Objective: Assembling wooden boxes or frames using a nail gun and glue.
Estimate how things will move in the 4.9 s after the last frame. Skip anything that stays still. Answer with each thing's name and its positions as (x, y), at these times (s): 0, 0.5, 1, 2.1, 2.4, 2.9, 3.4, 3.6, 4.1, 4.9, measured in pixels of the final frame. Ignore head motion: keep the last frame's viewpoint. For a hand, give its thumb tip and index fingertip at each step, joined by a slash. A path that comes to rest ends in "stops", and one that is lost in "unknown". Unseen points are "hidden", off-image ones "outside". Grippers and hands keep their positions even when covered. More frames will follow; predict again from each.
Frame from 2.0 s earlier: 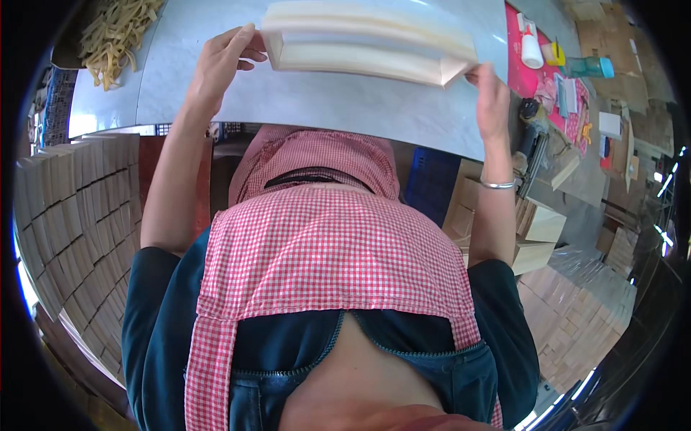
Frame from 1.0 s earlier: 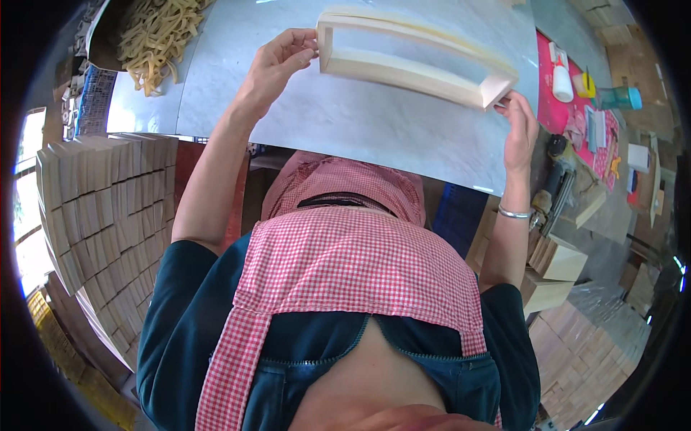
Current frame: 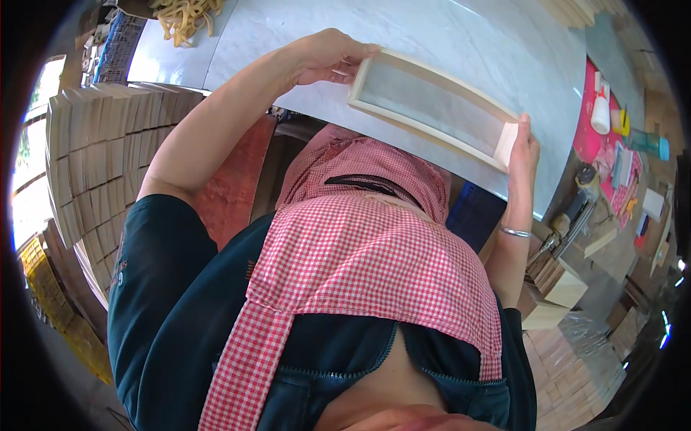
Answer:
rectangular wooden box frame: (434, 107) (434, 109) (434, 112) (434, 112) (435, 111) (427, 117) (425, 117) (425, 119) (432, 122) (442, 111)
left hand: (377, 50)/(369, 65) (380, 49)/(374, 62) (378, 50)/(378, 55) (387, 47)/(384, 60) (378, 63)/(372, 61) (351, 94)/(349, 91) (349, 92)/(346, 96) (348, 97)/(346, 104) (342, 95)/(343, 98) (340, 59)/(342, 62)
right hand: (524, 117)/(505, 136) (526, 122)/(506, 137) (526, 128)/(511, 143) (524, 127)/(510, 134) (526, 130)/(510, 139) (516, 140)/(500, 159) (517, 139)/(499, 158) (518, 140)/(501, 157) (517, 172)/(501, 167) (544, 175)/(532, 156)

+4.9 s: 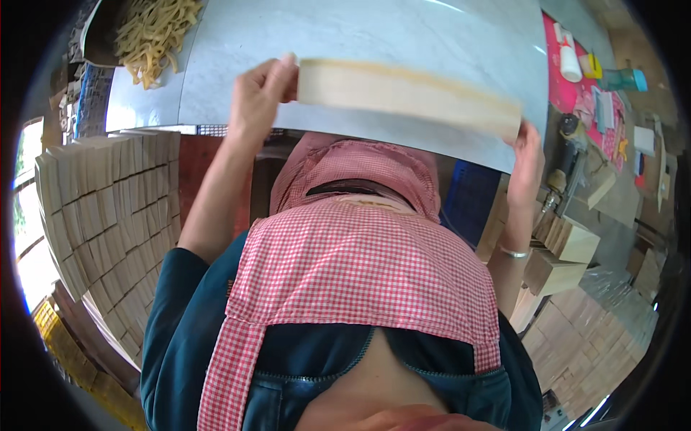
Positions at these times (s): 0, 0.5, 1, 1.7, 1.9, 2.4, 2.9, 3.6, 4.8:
rectangular wooden box frame: (408, 95) (393, 53) stops
white glue bottle with red nozzle: (569, 61) (569, 61) (569, 61) (449, 64) (394, 62) (374, 52) (377, 18) (454, 47) (524, 126)
left hand: (298, 67)/(302, 71) (265, 71)/(264, 63) (265, 83)/(267, 78) (270, 70)/(274, 64) (260, 66)/(264, 58) (253, 68)/(254, 59) (254, 67)/(252, 69) (243, 69)/(246, 78) (245, 65)/(245, 70)
right hand: (525, 133)/(509, 119) (552, 63)/(561, 68) (563, 64)/(580, 82) (471, 67)/(477, 58) (413, 62)/(428, 48) (378, 62)/(411, 30) (375, 28)/(409, 1) (451, 53)/(488, 40) (523, 131)/(551, 128)

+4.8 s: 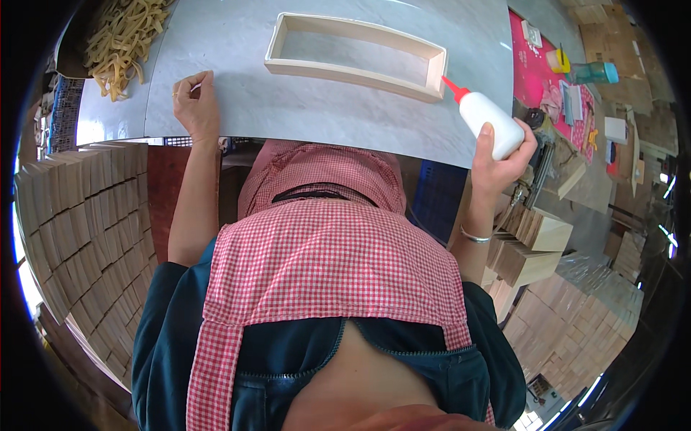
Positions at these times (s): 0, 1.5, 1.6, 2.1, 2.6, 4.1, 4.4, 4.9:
rectangular wooden box frame: (356, 56) (356, 56) (356, 56) (356, 56) (356, 56) (348, 57) (372, 64) (381, 82)
white glue bottle with red nozzle: (487, 122) (440, 114) (454, 122) (486, 137) (534, 66) (535, 59) stops
left hand: (207, 74)/(208, 78) (211, 73)/(212, 74) (209, 73)/(211, 76) (200, 73)/(207, 83) (199, 76)/(204, 85) (224, 67)/(236, 46) (224, 70)/(237, 46) (237, 63)/(246, 61)
right hand: (486, 126)/(515, 122) (438, 119)/(473, 104) (451, 127)/(485, 115) (484, 142)/(513, 137) (528, 72)/(544, 84) (440, 121)/(453, 89) (449, 130)/(465, 101) (447, 124)/(453, 108)

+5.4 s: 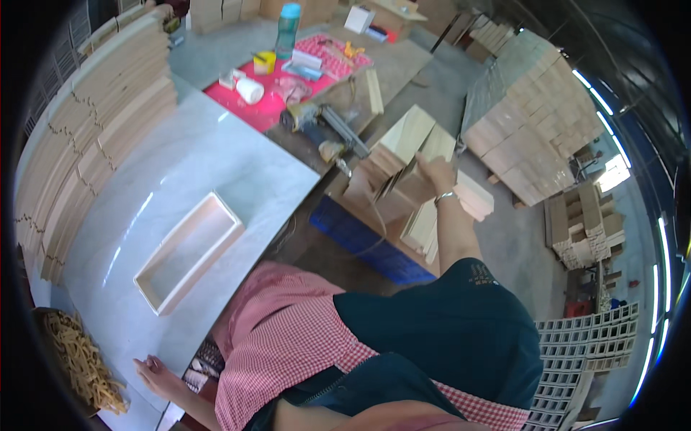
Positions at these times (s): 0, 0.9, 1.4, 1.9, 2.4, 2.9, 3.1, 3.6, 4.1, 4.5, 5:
thin wooden panel: hidden (257, 94) (174, 306) (169, 255) (178, 254) (182, 261) (181, 261) (186, 251) (184, 250) (189, 257) (189, 259)
left hand: (138, 363)/(143, 361) (147, 377)/(145, 372) (158, 358)/(161, 348) (167, 321)/(158, 318) (165, 310)/(158, 308) (162, 311)/(156, 309) (162, 311)/(156, 310) (164, 316)/(157, 313) (160, 317)/(155, 314) (173, 332)/(168, 328) (219, 258)/(196, 252)
right hand: (418, 156)/(436, 166) (288, 154)/(289, 106) (221, 275)/(169, 268) (209, 224)/(169, 215) (220, 224)/(184, 214) (224, 227)/(190, 216) (223, 230)/(190, 218) (222, 208)/(197, 188) (252, 215)/(252, 213) (249, 214)/(248, 212) (218, 193)/(220, 194)

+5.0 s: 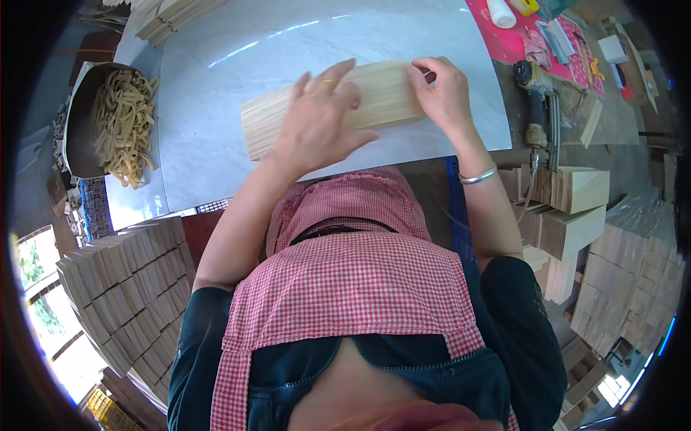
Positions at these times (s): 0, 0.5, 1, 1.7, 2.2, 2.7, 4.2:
yellow pneumatic nail gun: (537, 103) (537, 103) (537, 103) (547, 109) (502, 140) (496, 137) (489, 106)
left hand: (366, 130)/(348, 106) (387, 124)/(371, 99) (388, 120)/(370, 102) (400, 110)/(388, 79) (416, 113)/(401, 91) (414, 119)/(399, 97) (413, 109)/(398, 85)
right hand: (416, 72)/(416, 73) (410, 72)/(412, 73) (481, 81)/(492, 71) (532, 113)/(540, 122) (482, 167)/(487, 175) (475, 164)/(480, 172) (464, 128)/(474, 140)

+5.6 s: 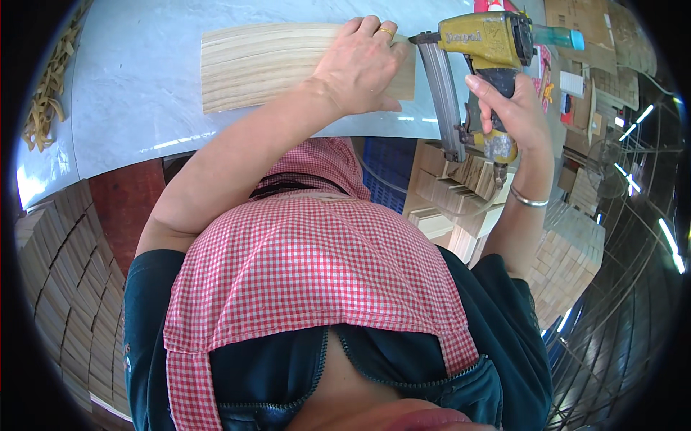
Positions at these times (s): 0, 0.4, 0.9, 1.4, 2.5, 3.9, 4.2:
rectangular wooden box frame: hidden hidden hidden hidden (296, 66) (289, 74) (274, 74)
thin wooden panel: (308, 62) (299, 64) (343, 54) (342, 58) (357, 47) (337, 47) (330, 43)
yellow pneumatic nail gun: (486, 67) (507, 106) (475, 120) (471, 120) (401, 137) (401, 127) (398, 117)
left hand: (389, 99)/(393, 51) (228, 95)/(242, 25) (310, 79)/(308, 22) (314, 82)/(309, 22) (302, 98)/(298, 22) (303, 97)/(288, 15) (264, 105)/(241, 48)
right hand: (470, 82)/(475, 98) (488, 119)/(490, 128) (455, 136)/(461, 143) (447, 131)/(452, 137) (376, 160)/(384, 159) (381, 151)/(392, 156) (382, 147)/(396, 141)

